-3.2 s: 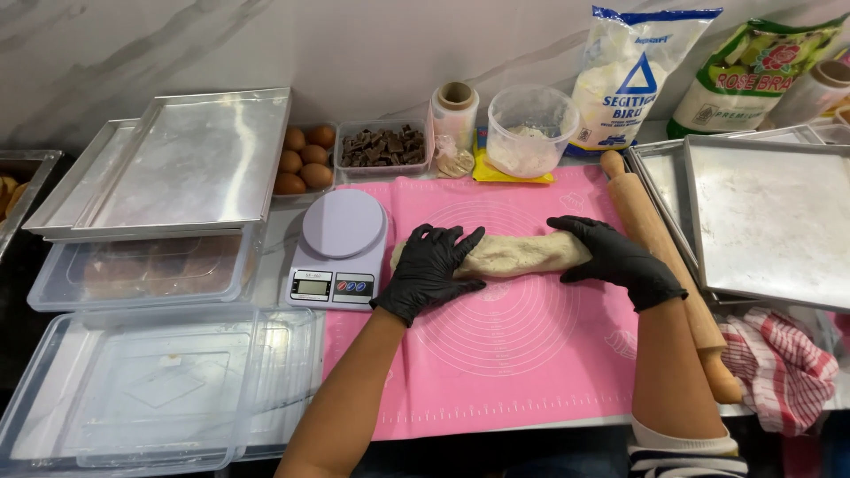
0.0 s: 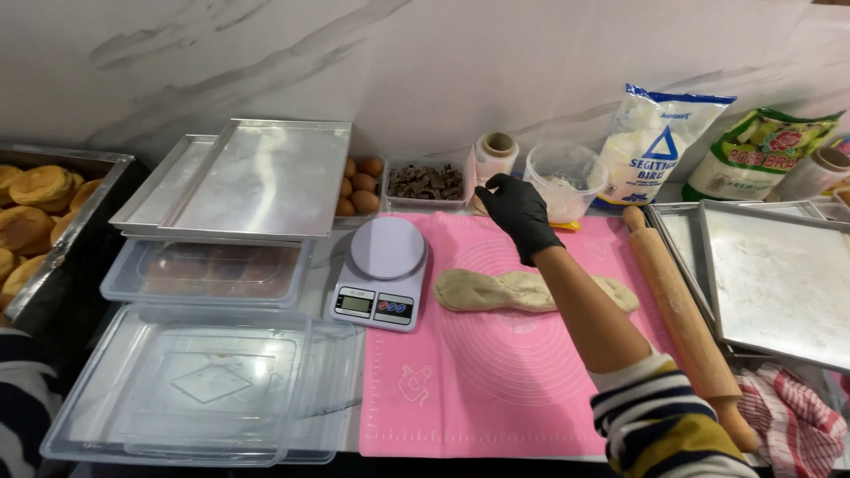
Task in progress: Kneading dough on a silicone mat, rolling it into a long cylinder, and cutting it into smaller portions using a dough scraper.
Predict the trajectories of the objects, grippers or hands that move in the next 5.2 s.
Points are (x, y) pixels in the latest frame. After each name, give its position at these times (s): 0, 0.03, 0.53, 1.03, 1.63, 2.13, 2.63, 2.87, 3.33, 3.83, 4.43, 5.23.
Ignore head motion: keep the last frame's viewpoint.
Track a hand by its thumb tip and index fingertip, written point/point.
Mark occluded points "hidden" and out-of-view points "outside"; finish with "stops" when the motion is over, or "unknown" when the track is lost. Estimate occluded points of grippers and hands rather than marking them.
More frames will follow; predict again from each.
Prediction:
long dough log: (531, 292) (531, 292) (531, 292) (531, 292) (517, 292) (513, 292) (509, 294) (507, 297) (507, 296) (512, 290) (508, 291) (503, 295)
pink dough scraper: (471, 174) (471, 174) (464, 170) (551, 186) (634, 279) (647, 286) (625, 284) (615, 270) (620, 291) (646, 272) (617, 276) (605, 282)
right hand: (477, 189)/(491, 187) (470, 185)/(487, 184) (464, 173)/(477, 177) (583, 191)/(586, 195) (648, 292)/(656, 277) (648, 292)/(672, 273) (612, 320)/(645, 279) (613, 266)/(626, 280) (618, 300)/(631, 283) (641, 275)/(665, 261) (617, 288)/(636, 253) (608, 297)/(613, 254)

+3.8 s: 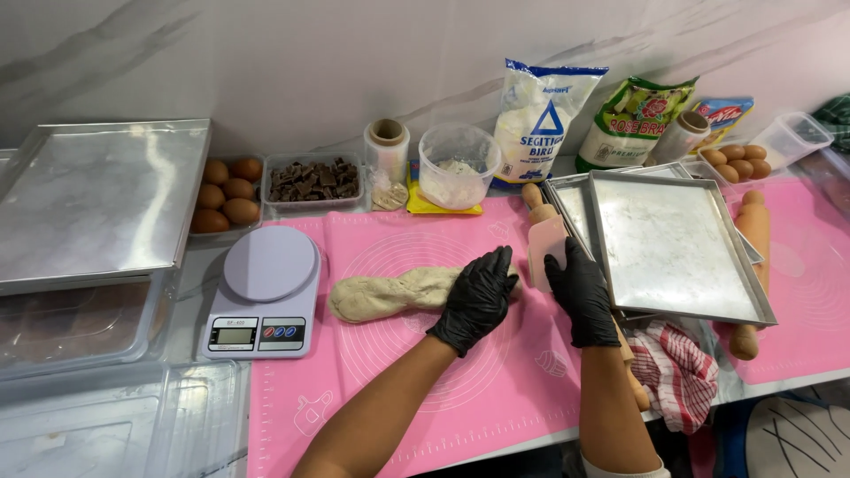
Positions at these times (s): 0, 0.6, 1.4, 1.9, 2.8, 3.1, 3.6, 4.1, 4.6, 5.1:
pink dough scraper: (546, 251) (517, 262) (507, 268) (508, 272) (519, 256) (512, 259) (497, 261) (492, 262) stops
left hand: (509, 283)/(507, 251) (497, 283)/(495, 255) (501, 281)/(495, 253) (498, 280)/(492, 256) (492, 274)/(483, 257) (492, 272)/(482, 257) (488, 271)/(478, 256) stops
right hand: (541, 255)/(563, 238) (518, 273)/(533, 235) (512, 282)/(512, 238) (514, 282)/(512, 245) (516, 263)/(537, 238) (510, 269)/(527, 241) (505, 273)/(496, 230) (501, 277)/(492, 231) (499, 274)/(487, 233) (491, 266)/(482, 225)

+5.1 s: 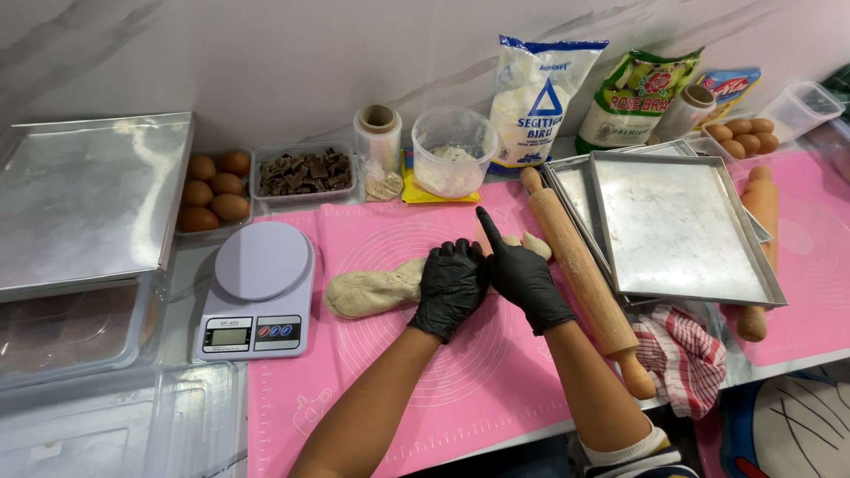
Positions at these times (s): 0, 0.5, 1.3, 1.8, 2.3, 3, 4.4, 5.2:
pink dough scraper: (485, 247) (513, 248) (516, 235) (497, 246) (483, 255) (476, 262) (489, 244) (557, 206)
left hand: (485, 267)/(478, 247) (482, 259)/(478, 239) (470, 251)/(460, 241) (470, 249)/(461, 238) (471, 248)/(464, 237) (470, 249)/(464, 235) (471, 250)/(470, 230) (509, 256)/(484, 243)
right hand: (490, 255)/(479, 213) (516, 258)/(522, 212) (523, 240)/(536, 200) (499, 258)/(511, 218) (492, 268)/(489, 226) (483, 270)/(478, 236) (491, 245)/(498, 210) (564, 209)/(601, 186)

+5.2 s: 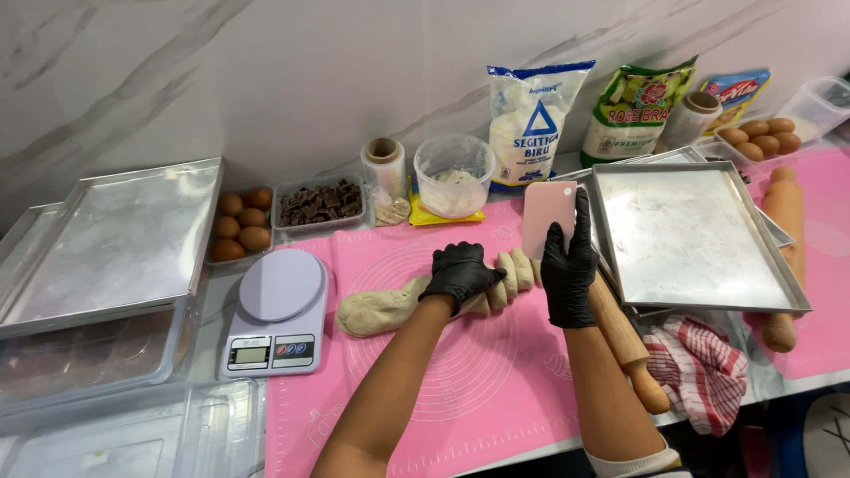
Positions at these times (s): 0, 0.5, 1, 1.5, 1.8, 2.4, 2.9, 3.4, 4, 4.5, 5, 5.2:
long dough log: (405, 304) (405, 304) (405, 304) (409, 303) (407, 303) (393, 303) (393, 306) (390, 308) (387, 309) (386, 309) stops
pink dough scraper: (547, 218) (564, 218) (569, 218) (501, 251) (486, 267) (476, 274) (468, 277) (467, 279) (466, 277) (461, 281) (477, 275) (508, 250)
small dough slice: (494, 289) (500, 271) (479, 247) (467, 245) stops
left hand: (507, 269)/(485, 258) (519, 279)/(514, 250) (476, 249)/(473, 236) (468, 273)/(462, 257) (461, 289)/(459, 271) (457, 293)/(453, 275) (458, 297)/(456, 264) (457, 294)/(455, 264) (457, 290)/(453, 263) (458, 288)/(454, 263) (455, 286)/(451, 264) (448, 283)/(445, 261)
right hand: (555, 220)/(587, 196) (576, 216)/(609, 188) (581, 217)/(613, 187) (510, 252)/(515, 216) (498, 264)/(494, 228) (489, 275)/(484, 240) (479, 281)/(470, 248) (486, 305)/(480, 282) (486, 298)/(487, 275) (469, 296)/(463, 253) (480, 276)/(484, 235) (507, 251)/(525, 214)

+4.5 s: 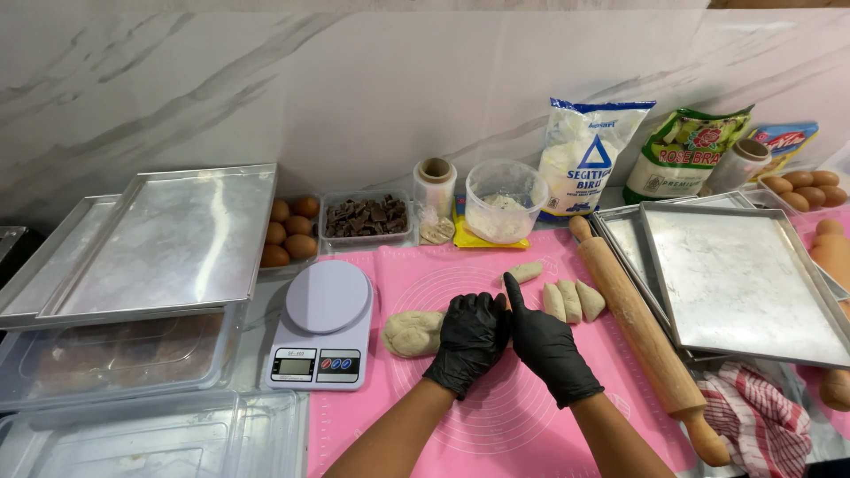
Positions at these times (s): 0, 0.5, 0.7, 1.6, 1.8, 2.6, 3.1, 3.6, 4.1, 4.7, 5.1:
pink dough scraper: (507, 308) (530, 304) (567, 281) (509, 305) (503, 311) (498, 304) (504, 304) (545, 281) (516, 298) (493, 306) (482, 297)
left hand: (509, 315)/(507, 290) (507, 313)/(505, 290) (503, 310)/(501, 286) (492, 311)/(482, 298) (492, 312)/(482, 296) (492, 321)/(484, 300) (489, 317)/(480, 304) (480, 301)/(484, 290) (481, 302)/(471, 303) (481, 305)/(470, 304) (479, 312)/(469, 297)
right hand: (514, 324)/(512, 279) (534, 304)/(540, 264) (568, 282)/(587, 247) (513, 318)/(515, 275) (509, 345)/(511, 300) (507, 310)/(502, 268) (508, 308)/(508, 267) (544, 282)/(555, 237) (522, 302)/(527, 265) (494, 323)/(494, 281) (488, 304)/(480, 260)

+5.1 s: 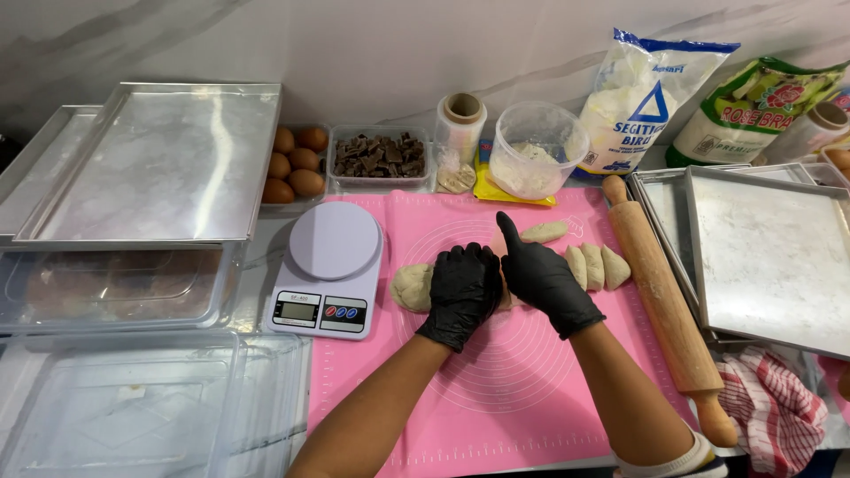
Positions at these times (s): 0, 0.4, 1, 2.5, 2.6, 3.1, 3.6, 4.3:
long dough log: (444, 284) (443, 286) (443, 288) (466, 297) (466, 297) (466, 297) (466, 297) (474, 299)
pink dough scraper: (501, 259) (512, 270) (506, 267) (586, 233) (597, 232) (610, 231) (632, 231) (659, 232)
small dough slice: hidden hidden hidden (544, 289) (555, 270) (485, 227) (481, 218) (517, 236)
left hand: (497, 275)/(487, 258) (492, 275)/(482, 261) (492, 274)/(483, 265) (555, 280)/(547, 242) (562, 272)/(557, 229) (492, 218)/(475, 202) (478, 226)/(474, 200) (575, 310)/(529, 272)
right hand: (506, 267)/(504, 219) (513, 279)/(522, 240) (511, 277)/(515, 230) (606, 229)/(614, 214) (614, 233)/(615, 215) (633, 238)/(636, 224) (652, 235)/(660, 220) (647, 230)/(678, 212)

